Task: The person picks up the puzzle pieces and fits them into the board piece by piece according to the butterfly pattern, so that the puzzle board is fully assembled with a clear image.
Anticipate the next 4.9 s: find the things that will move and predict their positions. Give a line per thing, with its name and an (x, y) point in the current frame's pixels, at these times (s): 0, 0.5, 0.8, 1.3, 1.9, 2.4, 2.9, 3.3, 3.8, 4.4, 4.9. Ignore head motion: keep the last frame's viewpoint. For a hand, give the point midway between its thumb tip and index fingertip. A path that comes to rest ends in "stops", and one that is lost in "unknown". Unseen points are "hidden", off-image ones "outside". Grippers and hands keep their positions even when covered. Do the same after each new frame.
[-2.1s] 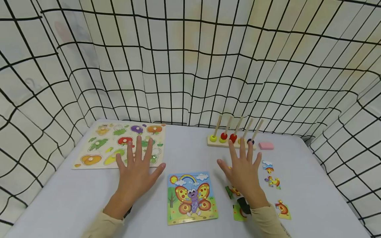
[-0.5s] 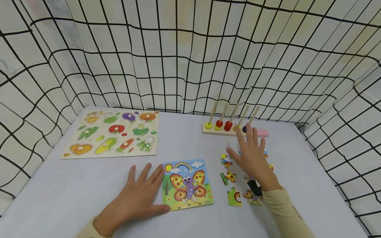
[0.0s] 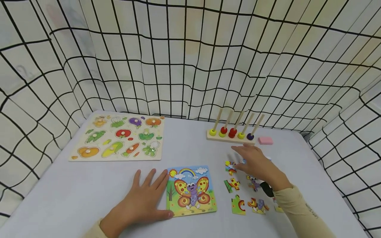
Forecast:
sun corner puzzle piece: (230, 167) (230, 167) (230, 166) (230, 166) (227, 165) (220, 163) (205, 163) (193, 168) (181, 174) (176, 175) (175, 175)
right hand: (225, 157) (222, 167) (222, 168) (222, 167) (220, 163) (214, 158) (199, 157) (187, 163) (176, 169) (171, 172) (171, 172)

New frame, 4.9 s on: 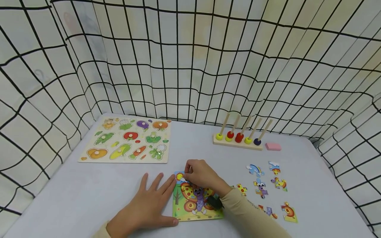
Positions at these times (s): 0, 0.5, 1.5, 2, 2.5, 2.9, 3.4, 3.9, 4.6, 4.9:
right hand: (177, 175) (177, 175) (184, 172) (216, 152) (238, 150) (243, 156) (246, 163) (243, 167) (241, 168) (241, 169)

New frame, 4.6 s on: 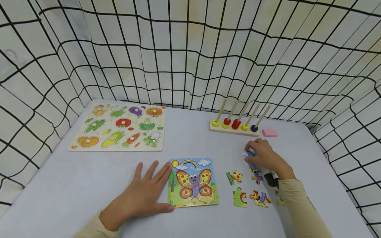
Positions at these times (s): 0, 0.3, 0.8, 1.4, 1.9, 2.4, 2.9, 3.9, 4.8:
blue rainbow puzzle piece: (250, 155) (250, 155) (250, 155) (250, 154) (250, 154) (250, 155) (249, 156) (232, 155) (207, 160)
right hand: (236, 155) (236, 156) (237, 156) (236, 156) (237, 156) (240, 153) (244, 153) (226, 152) (202, 157)

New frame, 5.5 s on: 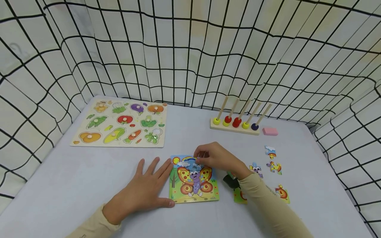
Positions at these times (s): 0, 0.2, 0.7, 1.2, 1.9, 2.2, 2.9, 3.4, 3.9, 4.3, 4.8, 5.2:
right hand: (188, 160) (186, 160) (185, 160) (185, 160) (185, 161) (185, 161) (201, 156) (222, 144) (246, 137) (259, 140) (259, 148) (259, 151)

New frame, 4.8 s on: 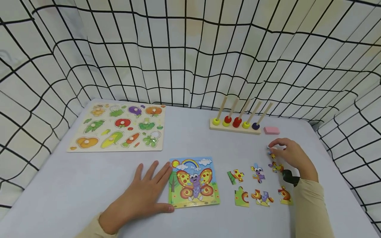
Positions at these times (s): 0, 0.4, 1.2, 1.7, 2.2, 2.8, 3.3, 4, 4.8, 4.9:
cloud corner puzzle piece: (271, 152) (273, 152) (275, 151) (275, 150) (275, 150) (274, 149) (273, 148) (270, 148) (242, 150) (239, 151)
right hand: (261, 148) (260, 151) (260, 153) (260, 154) (260, 153) (261, 150) (260, 149) (261, 145) (233, 146) (229, 147)

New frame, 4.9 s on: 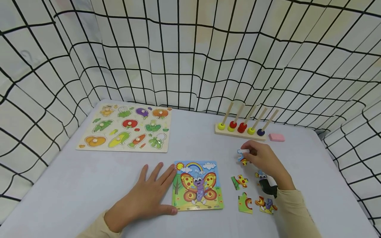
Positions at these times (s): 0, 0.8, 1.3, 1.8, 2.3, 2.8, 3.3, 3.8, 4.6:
cloud corner puzzle piece: (243, 156) (218, 165) (210, 168) stops
right hand: (234, 152) (210, 161) (203, 164) (200, 165) (201, 166) (200, 166) (199, 166) (220, 154) (228, 175)

